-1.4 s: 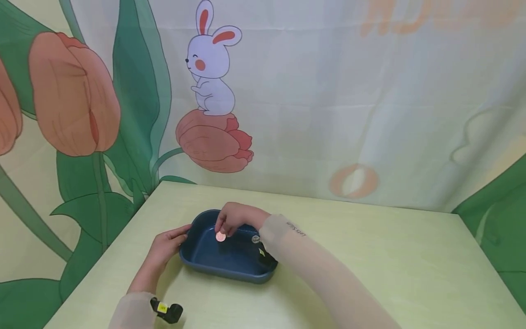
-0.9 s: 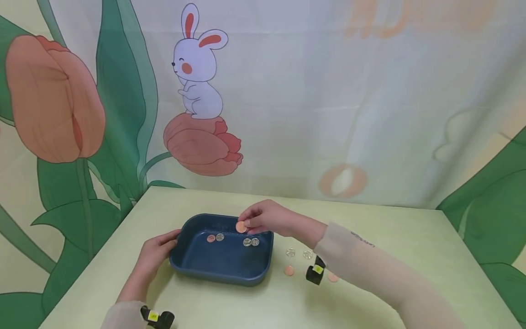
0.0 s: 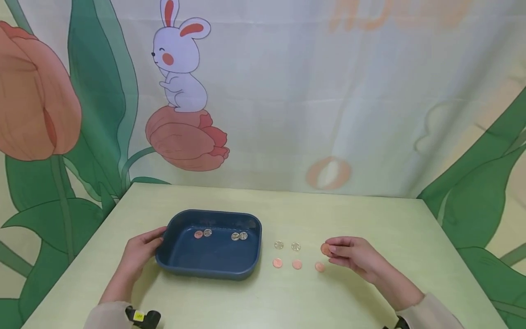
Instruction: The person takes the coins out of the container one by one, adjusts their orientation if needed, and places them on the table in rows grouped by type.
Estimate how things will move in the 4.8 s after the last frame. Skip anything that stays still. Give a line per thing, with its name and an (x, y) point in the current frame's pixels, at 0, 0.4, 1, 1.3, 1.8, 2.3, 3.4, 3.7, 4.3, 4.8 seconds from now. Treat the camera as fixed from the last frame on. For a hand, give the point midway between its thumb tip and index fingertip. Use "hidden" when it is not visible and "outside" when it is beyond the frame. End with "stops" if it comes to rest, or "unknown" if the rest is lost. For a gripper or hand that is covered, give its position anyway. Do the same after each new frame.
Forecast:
copper coin: (325, 249) (341, 258) (348, 269) stops
right hand: (320, 240) (336, 250) (344, 258) (343, 257) (342, 258) (342, 257) (344, 245) (322, 234) (255, 212) (227, 208)

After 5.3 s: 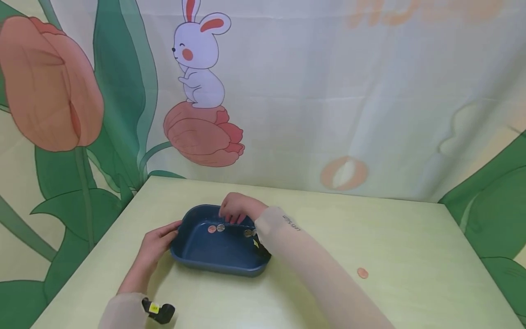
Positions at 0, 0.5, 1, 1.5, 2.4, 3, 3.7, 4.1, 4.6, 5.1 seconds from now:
silver coin: (220, 228) (220, 228) (222, 236) (220, 237) (214, 233) (209, 229) (229, 220) (247, 220) (276, 226) (303, 241)
right hand: (223, 211) (223, 220) (226, 230) (224, 230) unknown

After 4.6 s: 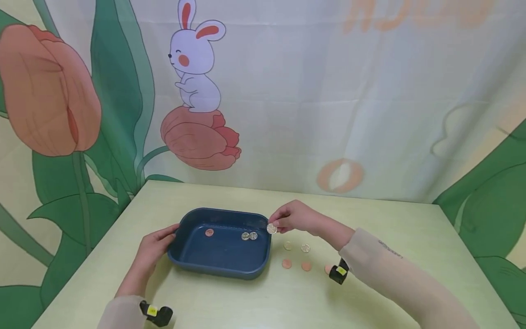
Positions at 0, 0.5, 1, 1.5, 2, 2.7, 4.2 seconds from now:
silver coin: (272, 228) (299, 243) (323, 248) (327, 249) stops
right hand: (270, 220) (297, 232) (318, 239) (323, 241) (323, 242) (323, 240) (292, 217)

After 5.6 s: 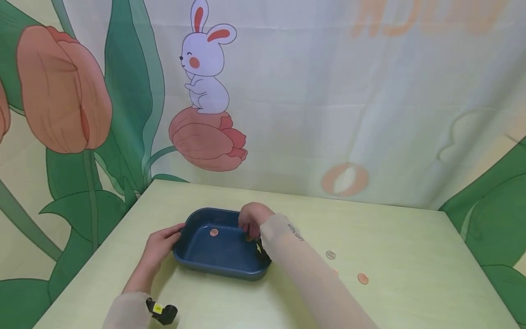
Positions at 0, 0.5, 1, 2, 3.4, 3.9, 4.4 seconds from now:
silver coin: hidden (238, 238) (235, 240) (226, 243) (222, 245) (218, 236) (229, 221)
right hand: (243, 224) (238, 229) (239, 233) (230, 236) (224, 235) (221, 227) (234, 214)

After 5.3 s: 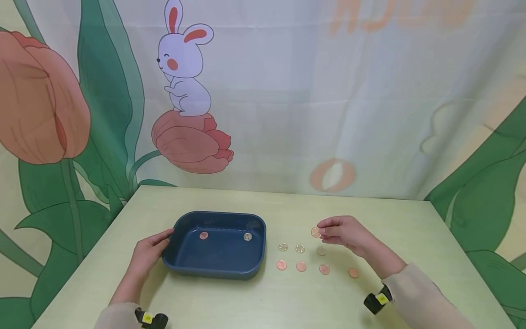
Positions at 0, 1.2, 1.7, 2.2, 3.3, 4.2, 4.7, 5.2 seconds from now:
silver coin: (316, 232) (349, 248) (348, 250) (347, 251) hidden (347, 253) stops
right hand: (313, 225) (344, 242) stops

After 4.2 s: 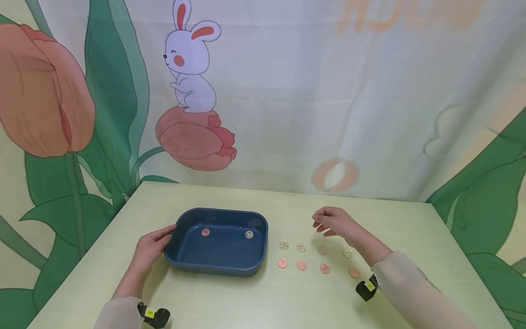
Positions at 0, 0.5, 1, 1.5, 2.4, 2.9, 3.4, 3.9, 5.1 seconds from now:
right hand: (309, 215) (280, 208) (252, 206) (227, 208) (208, 223) (208, 229) (211, 232) (210, 232) (210, 216)

